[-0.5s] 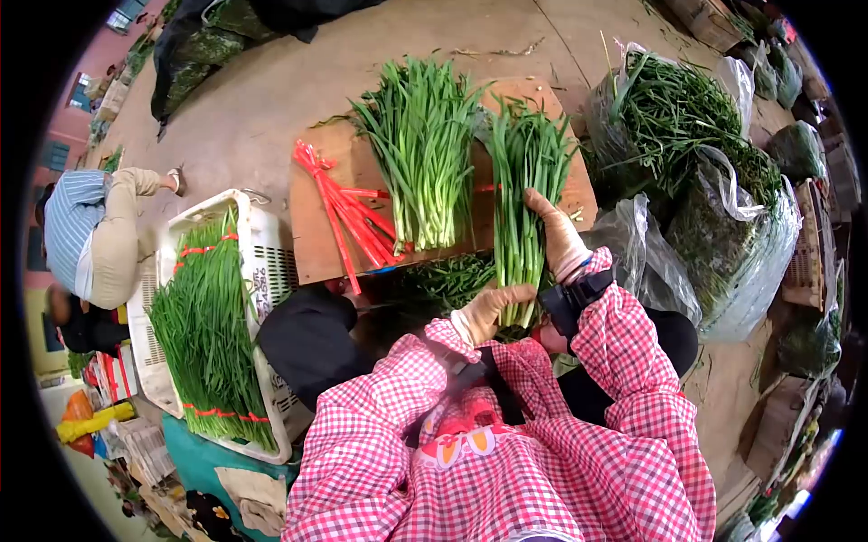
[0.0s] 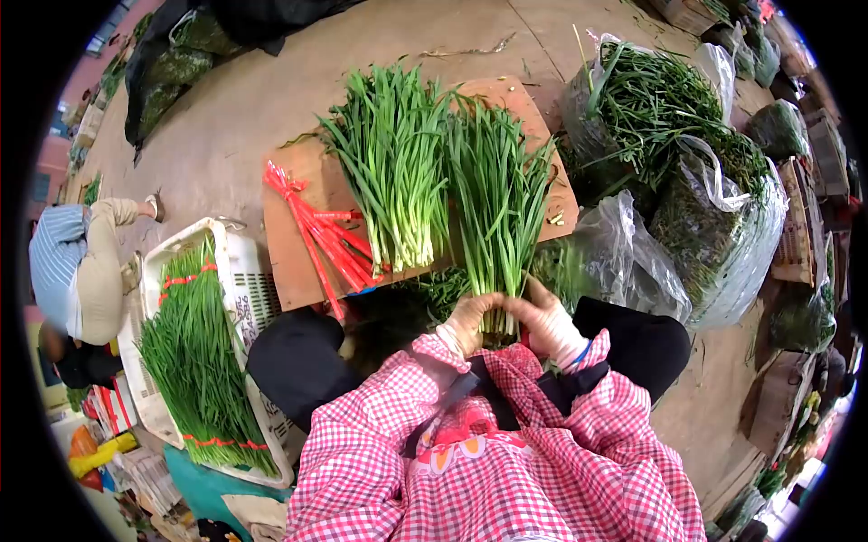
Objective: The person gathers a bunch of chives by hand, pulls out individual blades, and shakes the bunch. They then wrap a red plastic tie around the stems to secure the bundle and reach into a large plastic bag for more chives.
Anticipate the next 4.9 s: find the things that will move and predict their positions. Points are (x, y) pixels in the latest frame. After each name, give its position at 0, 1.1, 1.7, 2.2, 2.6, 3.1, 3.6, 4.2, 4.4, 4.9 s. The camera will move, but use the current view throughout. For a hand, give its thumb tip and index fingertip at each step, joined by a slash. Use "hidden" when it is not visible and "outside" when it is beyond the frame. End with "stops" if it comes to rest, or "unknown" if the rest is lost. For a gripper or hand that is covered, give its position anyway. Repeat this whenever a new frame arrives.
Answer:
bunch of green chives: (496, 217) (517, 221) (558, 241) (566, 258) (500, 146) (385, 165) (381, 157) (384, 164) (384, 161) (377, 158)
left hand: (508, 297)/(513, 290) (466, 332)/(474, 320) (553, 365)/(552, 325) (532, 365)/(525, 323) (500, 315)/(491, 269) (388, 227)/(406, 220) (377, 223)/(402, 226) (457, 358)/(451, 356) (435, 375)/(417, 349) (337, 210)/(344, 215)
right hand: (509, 300)/(512, 274) (508, 353)/(495, 331) (555, 349)/(506, 317) (616, 278)/(577, 252) (509, 134)/(479, 133) (412, 108)/(436, 76) (347, 208)/(349, 205) stops

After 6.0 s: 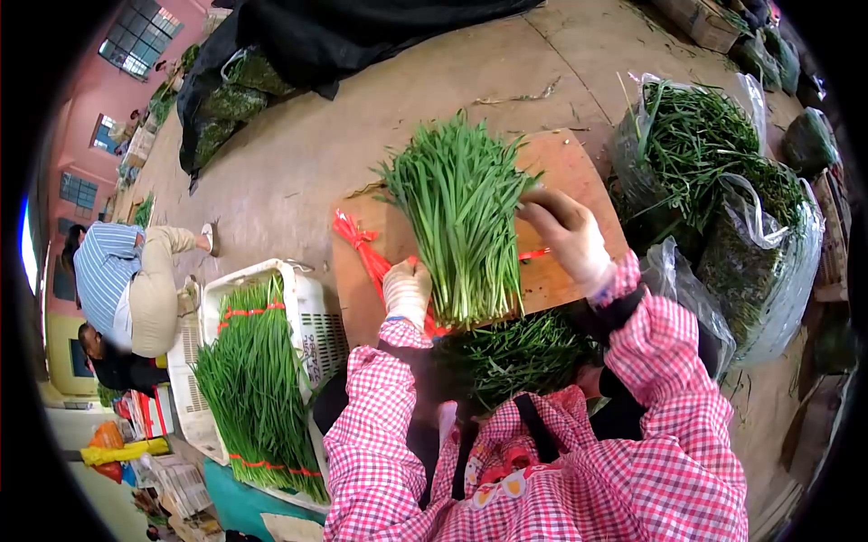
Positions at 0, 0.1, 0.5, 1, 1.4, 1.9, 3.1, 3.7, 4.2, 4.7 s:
bunch of green chives: (461, 217) (461, 217) (461, 217) (461, 217) (457, 223) (462, 215) (529, 223) (528, 211) (533, 213) (514, 210)
red plastic tie: (530, 255) (531, 254) (525, 254) (497, 256) (445, 286) (431, 287) (465, 272) (454, 258) (456, 257) (460, 264)
left hand: (418, 258)/(414, 268) (414, 259)/(413, 269) (406, 261)/(413, 268) (411, 254)/(417, 257) (409, 256)/(404, 257) (398, 257)/(398, 264) (442, 233)/(430, 246) (431, 230)/(429, 233) (440, 240)/(441, 242) (436, 255)/(433, 246)
right hand: (530, 212)/(526, 202) (564, 246)/(557, 250) (542, 256)/(537, 244) (502, 260)/(499, 255) (456, 284)/(450, 277) (446, 293)/(450, 289) (464, 283)/(462, 275) (445, 235)/(448, 225) (455, 247)/(457, 238) (442, 254)/(441, 243)

